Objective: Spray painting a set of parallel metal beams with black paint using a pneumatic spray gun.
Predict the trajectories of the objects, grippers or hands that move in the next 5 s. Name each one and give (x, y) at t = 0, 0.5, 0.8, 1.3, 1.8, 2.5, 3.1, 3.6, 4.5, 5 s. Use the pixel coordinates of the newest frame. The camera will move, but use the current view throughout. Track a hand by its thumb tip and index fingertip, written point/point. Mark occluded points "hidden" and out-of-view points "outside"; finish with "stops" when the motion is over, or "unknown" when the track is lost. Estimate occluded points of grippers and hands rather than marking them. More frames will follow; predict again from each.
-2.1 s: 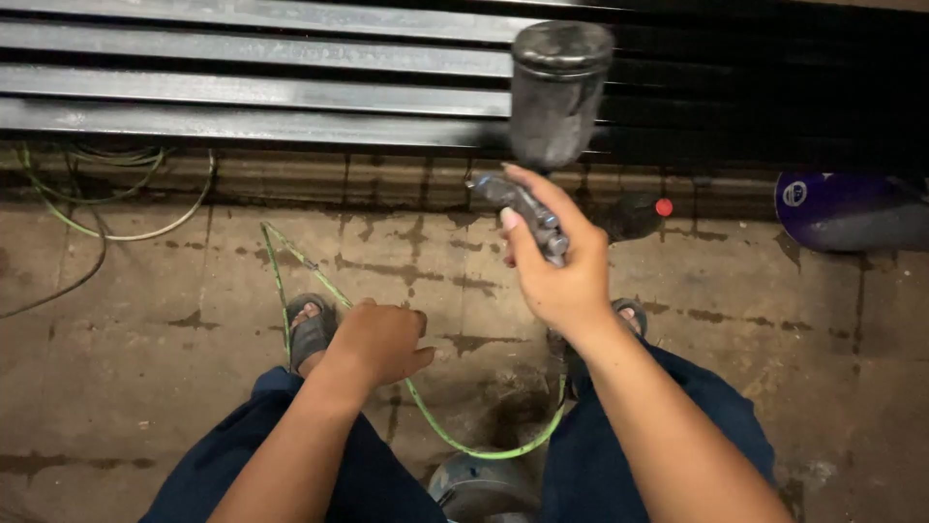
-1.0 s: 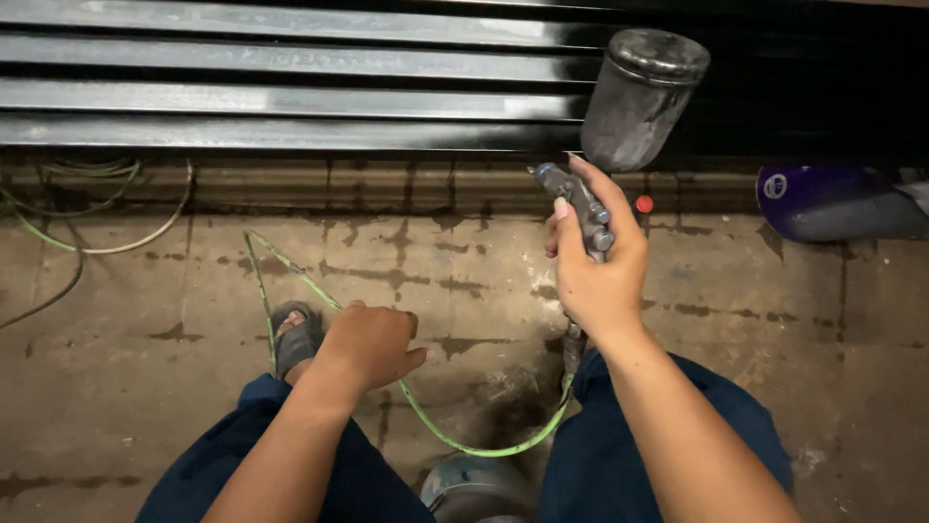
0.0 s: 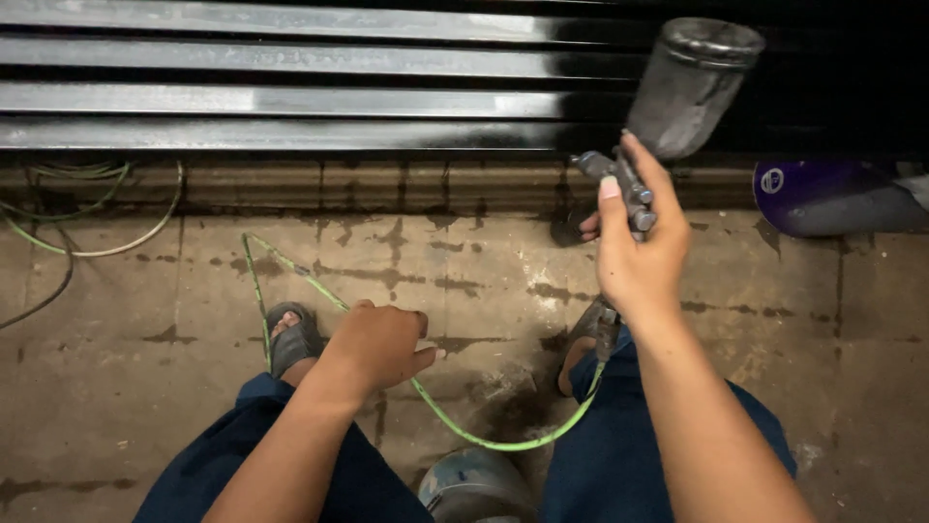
metal spray gun with paint cup: (627, 177) (530, 193) (461, 198) (406, 203) (478, 196) (611, 188) (626, 169) (582, 164) (495, 169) (577, 158)
green air hose: (421, 391) (403, 400) (391, 406) (384, 410) (388, 406) (418, 395) (422, 394) (409, 399) (396, 405) (407, 396)
left hand: (432, 352)/(415, 338) (420, 358)/(403, 345) (408, 362)/(389, 349) (401, 362)/(380, 349) (404, 361)/(383, 348) (432, 356)/(414, 341) (433, 356)/(418, 341) (418, 360)/(405, 344) (405, 362)/(392, 347) (418, 360)/(399, 347)
right hand: (619, 182)/(631, 133) (512, 197)/(515, 155) (445, 207)/(440, 162) (394, 213)/(376, 171) (470, 202)/(462, 164) (599, 190)/(607, 145) (611, 170)/(620, 126) (566, 167)/(572, 121) (482, 176)/(480, 130) (560, 163)/(565, 111)

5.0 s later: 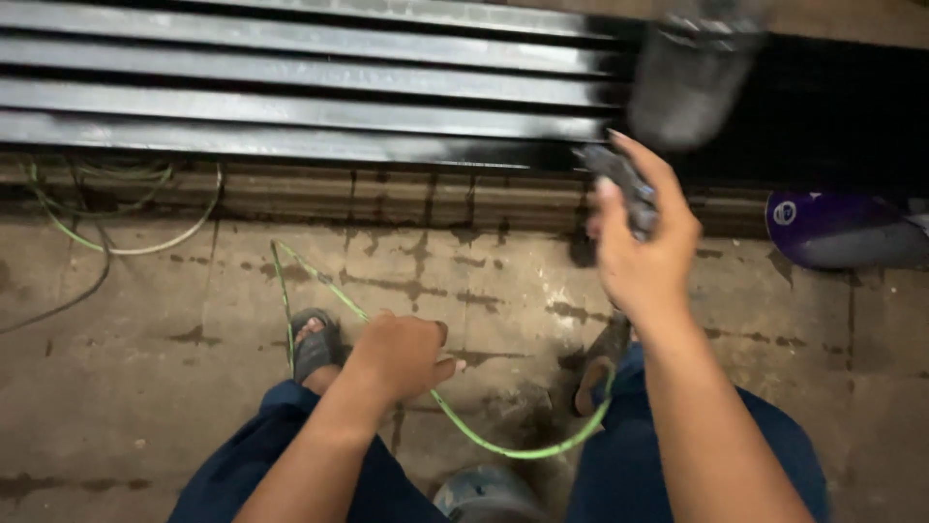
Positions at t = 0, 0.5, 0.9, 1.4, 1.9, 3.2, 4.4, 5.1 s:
metal spray gun with paint cup: (627, 177) (622, 198) (534, 188) (471, 178) (523, 181) (655, 181) (457, 153) (528, 158)
green air hose: (440, 401) (431, 402) (424, 402) (408, 377) (407, 382) (427, 379) (400, 387) (409, 386)
left hand: (452, 366)/(432, 353) (436, 372)/(427, 353) (430, 369)/(417, 359) (429, 324)/(406, 330) (431, 326)/(414, 332) (443, 326)/(427, 327) (428, 326)/(409, 330) (434, 329)/(415, 332)
right hand: (610, 181)/(619, 134) (602, 201)/(612, 156) (520, 194)/(520, 151) (455, 185)/(443, 140) (509, 188)/(507, 145) (635, 182)/(649, 141) (441, 163)/(430, 117) (512, 166)/(510, 122)

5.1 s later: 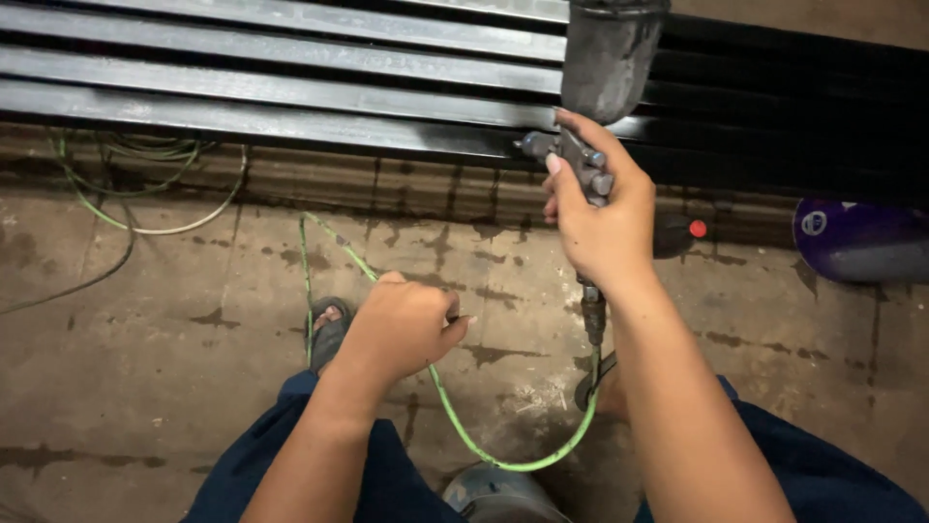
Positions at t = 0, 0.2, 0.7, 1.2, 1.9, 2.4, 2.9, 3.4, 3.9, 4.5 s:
metal spray gun with paint cup: (576, 153) (609, 160) (711, 171) (651, 181) (516, 155) (539, 171) (619, 188) (709, 203) (685, 203) (602, 200)
green air hose: (436, 379) (442, 378) (466, 373) (462, 386) (438, 387) (440, 389) (447, 388) stops
left hand: (463, 323)/(442, 325) (467, 323)/(447, 323) (476, 333)/(461, 327) (478, 357)/(466, 341) (450, 358)/(443, 342) (453, 361)/(445, 346) (460, 360)/(451, 344) stops
right hand: (559, 160)/(560, 115) (593, 167)/(597, 124) (698, 177)/(714, 134) (630, 183)/(638, 139) (502, 166)/(493, 120) (524, 178)/(516, 134) (604, 195)/(610, 152) (699, 201)/(709, 162) (696, 209)/(702, 163) (586, 204)/(580, 174)

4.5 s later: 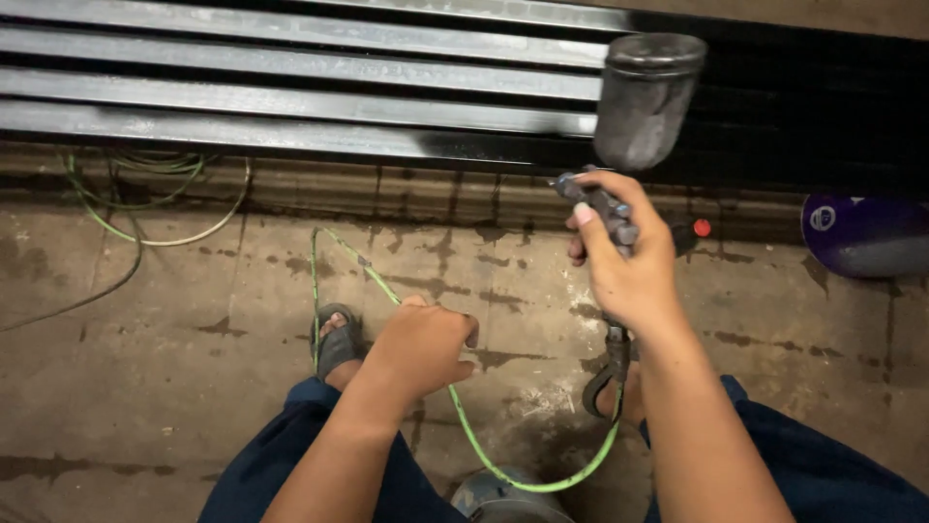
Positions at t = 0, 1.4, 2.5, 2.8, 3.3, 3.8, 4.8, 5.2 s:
metal spray gun with paint cup: (602, 203) (502, 182) (654, 190) (574, 165) (490, 146) (517, 136) (758, 181) (739, 176)
green air hose: (456, 398) (445, 402) (455, 399) (453, 401) (452, 402) (457, 401) (511, 405) (506, 414)
left hand: (468, 365)/(459, 350) (458, 364)/(446, 353) (463, 363)/(450, 352) (458, 367)/(448, 358) (455, 363)/(443, 361) (462, 363)/(448, 357) (521, 417)/(515, 375) (508, 419)/(507, 370)
right hand: (586, 207)/(580, 178) (491, 191)/(476, 153) (635, 188)/(637, 154) (552, 171)/(549, 137) (470, 157)/(455, 118) (496, 142)/(483, 108) (746, 180)/(741, 152) (725, 172)/(723, 145)

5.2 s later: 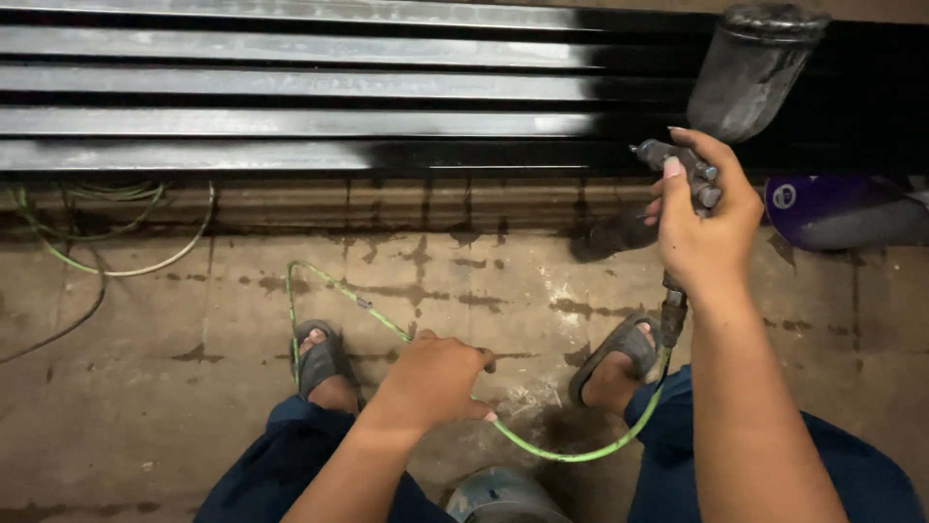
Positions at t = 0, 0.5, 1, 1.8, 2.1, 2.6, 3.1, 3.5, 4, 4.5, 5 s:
metal spray gun with paint cup: (688, 164) (621, 157) (523, 213) (499, 238) (503, 239) (642, 174) (663, 162) (596, 166) (489, 164) (446, 168) (535, 169)
green air hose: (488, 415) (483, 424) (474, 438) (481, 454) (482, 452) (443, 444) (480, 455) (467, 452) stops
left hand: (489, 421)/(486, 372) (480, 423)/(476, 375) (554, 385)/(509, 334) (571, 397)/(523, 378) (567, 389)/(528, 366) (469, 394)/(424, 404) (474, 457)/(427, 433) (456, 453)/(421, 432) (448, 450)/(419, 432) stops
right hand: (674, 161)/(671, 134) (602, 170)/(616, 120) (502, 238)/(515, 189) (470, 278)/(460, 263) (466, 295)/(473, 305) (615, 189)/(602, 229) (636, 174)/(637, 219) (570, 182)/(580, 222) (470, 185)/(507, 225) (426, 189)/(459, 237) (511, 185)/(525, 230)

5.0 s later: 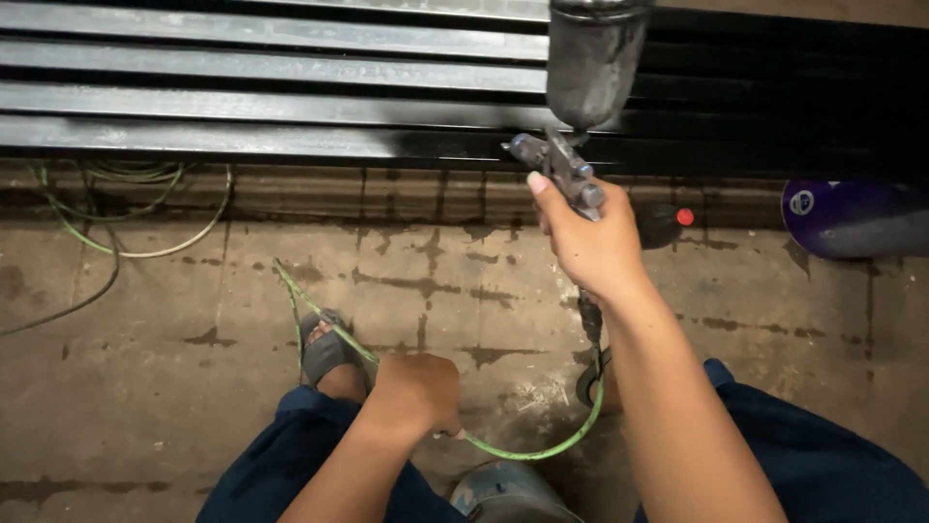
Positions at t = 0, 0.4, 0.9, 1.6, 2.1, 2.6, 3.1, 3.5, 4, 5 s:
metal spray gun with paint cup: (563, 161) (633, 169) (710, 171) (672, 173) (608, 168) (537, 160) (490, 167) (480, 168) (543, 164) (691, 164)
green air hose: (473, 442) (478, 438) (479, 432) (480, 437) (478, 438) (475, 438) (470, 444) (467, 444) (470, 444) (494, 438)
left hand: (462, 436)/(432, 419) (468, 437)/(434, 417) (464, 432)/(432, 416) (470, 437)/(433, 415) (467, 438)/(435, 418) (465, 437)/(436, 419) (461, 440)/(431, 421) (459, 439)/(431, 421) (461, 440)/(431, 423) (483, 435)/(446, 412)
right hand: (537, 177)/(550, 223) (604, 184)/(615, 229) (688, 178)/(666, 212) (645, 181)/(629, 241) (583, 182)/(581, 232) (520, 179)/(530, 226) (470, 188)/(469, 228) (460, 189)/(483, 229) (520, 181)/(531, 225) (660, 172)/(647, 213)

